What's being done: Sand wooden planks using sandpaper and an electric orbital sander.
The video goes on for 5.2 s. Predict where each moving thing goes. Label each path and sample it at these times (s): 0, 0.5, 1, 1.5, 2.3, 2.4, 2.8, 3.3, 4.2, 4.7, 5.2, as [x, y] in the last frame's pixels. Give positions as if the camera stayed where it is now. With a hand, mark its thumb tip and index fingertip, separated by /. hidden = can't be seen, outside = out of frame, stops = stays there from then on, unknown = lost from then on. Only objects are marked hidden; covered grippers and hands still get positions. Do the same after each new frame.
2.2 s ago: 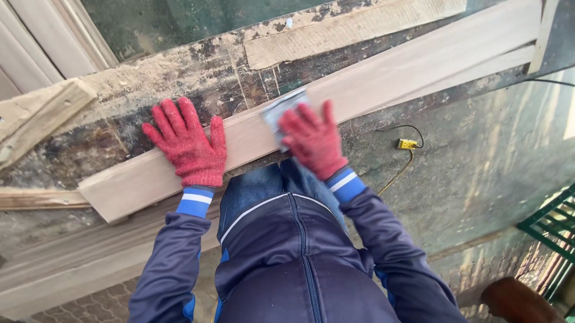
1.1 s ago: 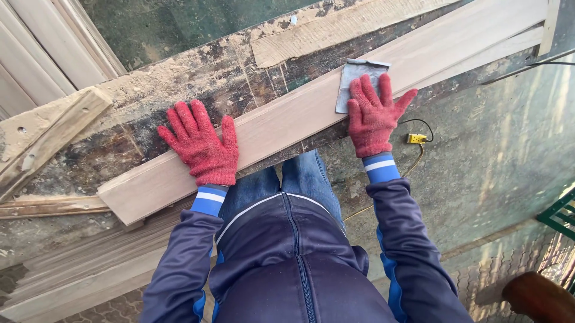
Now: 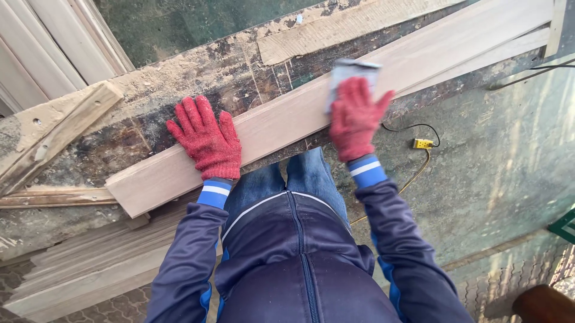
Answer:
folded grey sandpaper: [352, 85] [396, 73] [449, 64] [449, 46] [474, 39] [497, 22] [482, 24] [538, 11] [548, 24] [535, 31] [475, 48]
long pale wooden plank: [319, 103] [324, 98] [348, 91] [356, 89] [375, 69] [378, 69] [377, 71] [379, 67] [379, 68] [378, 73] [379, 78]
left hand: [227, 113]/[202, 98] [230, 111]/[203, 95] [256, 105]/[223, 86] [393, 54]/[358, 28] [388, 53]/[369, 16] [388, 53]/[370, 17] [390, 51]/[370, 16] [391, 52]/[374, 17] [393, 52]/[375, 20] [399, 54]/[379, 22] [400, 58]/[384, 23]
right hand: [334, 101]/[338, 79] [381, 85]/[388, 68] [434, 72]/[440, 57] [445, 65]/[441, 46] [459, 64]/[464, 40] [487, 47]/[491, 19] [469, 51]/[475, 20] [515, 22]/[524, 8] [525, 37]/[533, 22] [513, 54]/[521, 38] [474, 64]/[466, 60]

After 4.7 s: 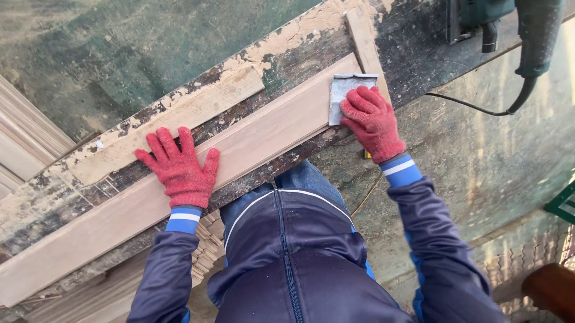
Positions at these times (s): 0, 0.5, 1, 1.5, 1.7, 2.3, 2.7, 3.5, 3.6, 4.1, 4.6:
folded grey sandpaper: [352, 98] [303, 120] [282, 133] [372, 90] [356, 68] [295, 109] [289, 117] [354, 85] [352, 88] [324, 122] [258, 162]
long pale wooden plank: [193, 175] [194, 180] [192, 182] [193, 180] [192, 180] [176, 187] [172, 189] [183, 185] [179, 185] [174, 188] [152, 210]
left hand: [217, 149]/[183, 128] [219, 152]/[186, 129] [218, 152]/[185, 132] [217, 153]/[186, 131] [216, 155]/[183, 132] [222, 155]/[190, 132] [223, 157]/[191, 133] [220, 156]/[188, 134] [219, 158]/[186, 134] [218, 162]/[183, 136] [93, 205]/[47, 211]
right hand: [339, 121]/[341, 107] [303, 138]/[300, 131] [285, 151]/[280, 147] [350, 107]/[357, 91] [324, 91]/[339, 63] [280, 139]/[274, 120] [270, 150]/[266, 129] [331, 105]/[334, 87] [324, 107]/[330, 87] [314, 134]/[308, 120] [252, 173]/[249, 159]

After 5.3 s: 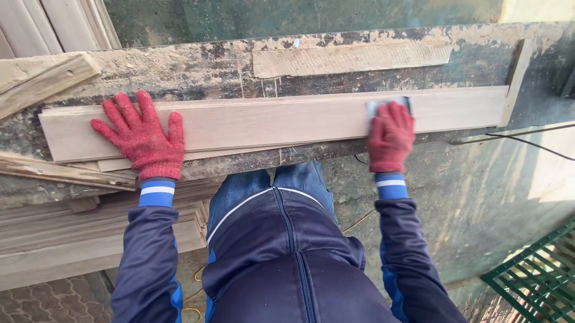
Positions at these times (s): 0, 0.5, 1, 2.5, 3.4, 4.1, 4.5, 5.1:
folded grey sandpaper: [389, 111] [273, 122] [251, 118] [102, 134] [169, 134] [299, 114] [218, 115] [353, 111]
long pale wooden plank: [279, 120] [271, 126] [270, 132] [220, 143] [225, 138] [260, 122] [293, 119] [303, 124]
left hand: [178, 114]/[142, 91] [181, 121]/[145, 100] [89, 140]/[59, 144] [71, 151]/[62, 149] [66, 147]/[70, 144] [67, 148]/[61, 140] [77, 142]/[72, 139] [317, 109]/[310, 84]
right hand: [378, 118]/[378, 112] [255, 144]/[250, 131] [227, 144]/[219, 135] [92, 169]/[67, 162] [152, 172]/[125, 164] [276, 141]/[263, 130] [213, 142]/[195, 127] [341, 130]/[341, 119]

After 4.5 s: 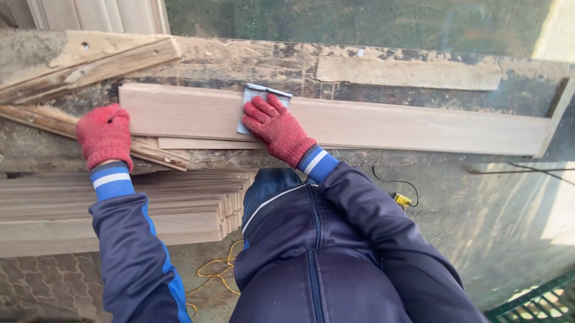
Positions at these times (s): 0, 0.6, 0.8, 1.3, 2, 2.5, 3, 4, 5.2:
folded grey sandpaper: [263, 109] [387, 123] [470, 125] [469, 131] [550, 147] stops
long pale wooden plank: [328, 123] [322, 127] [328, 125] [315, 120] [377, 128] [358, 144] [353, 182] [239, 287] [68, 242]
left hand: [122, 115]/[118, 111] [359, 116]/[358, 91] [385, 122]/[382, 93] [380, 155]/[378, 97] [385, 145]/[374, 129] [387, 153]/[387, 146] [408, 213]/[401, 196] [245, 270]/[245, 269] [105, 254]/[100, 253]
right hand: [256, 133]/[243, 116] [376, 140]/[377, 128] [465, 134]/[469, 124] [460, 139]/[467, 128] [533, 145]/[529, 156] [527, 178]/[528, 180] [517, 240]/[514, 228] [365, 288]/[362, 271] [185, 236]/[193, 228]

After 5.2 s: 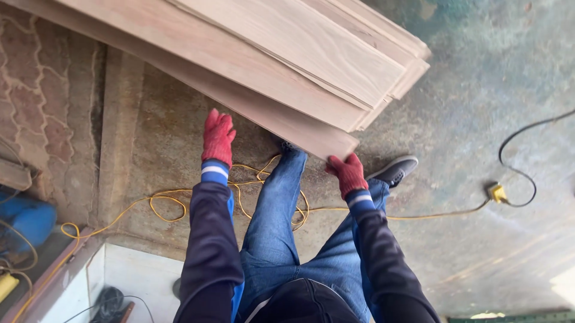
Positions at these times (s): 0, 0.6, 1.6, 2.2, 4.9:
long pale wooden plank: [537, 202] [537, 202] [537, 202] [537, 202] outside
left hand: [228, 116]/[213, 110] [267, 147]/[259, 138] outside outside outside
right hand: [331, 156]/[339, 152] [358, 181]/[364, 171] outside outside outside

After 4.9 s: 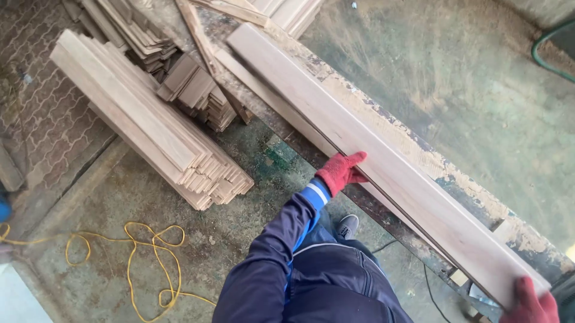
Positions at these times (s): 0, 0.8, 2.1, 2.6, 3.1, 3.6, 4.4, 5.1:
long pale wooden plank: [377, 161] [355, 156] [338, 140] stops
green electric orbital sander: [537, 242] [537, 242] outside outside outside [396, 182] [383, 169] [346, 137]
left hand: [361, 158]/[361, 159] [350, 135]/[345, 109] [381, 196]/[373, 173] [373, 209]/[365, 189] [388, 246]/[391, 233] [387, 216]/[396, 214] [403, 192]/[405, 188] [346, 153]/[350, 151]
right hand: [523, 280]/[526, 281] [434, 214]/[463, 207] outside outside outside [365, 217]/[378, 207] [380, 210]/[382, 189] [318, 166]/[326, 151]

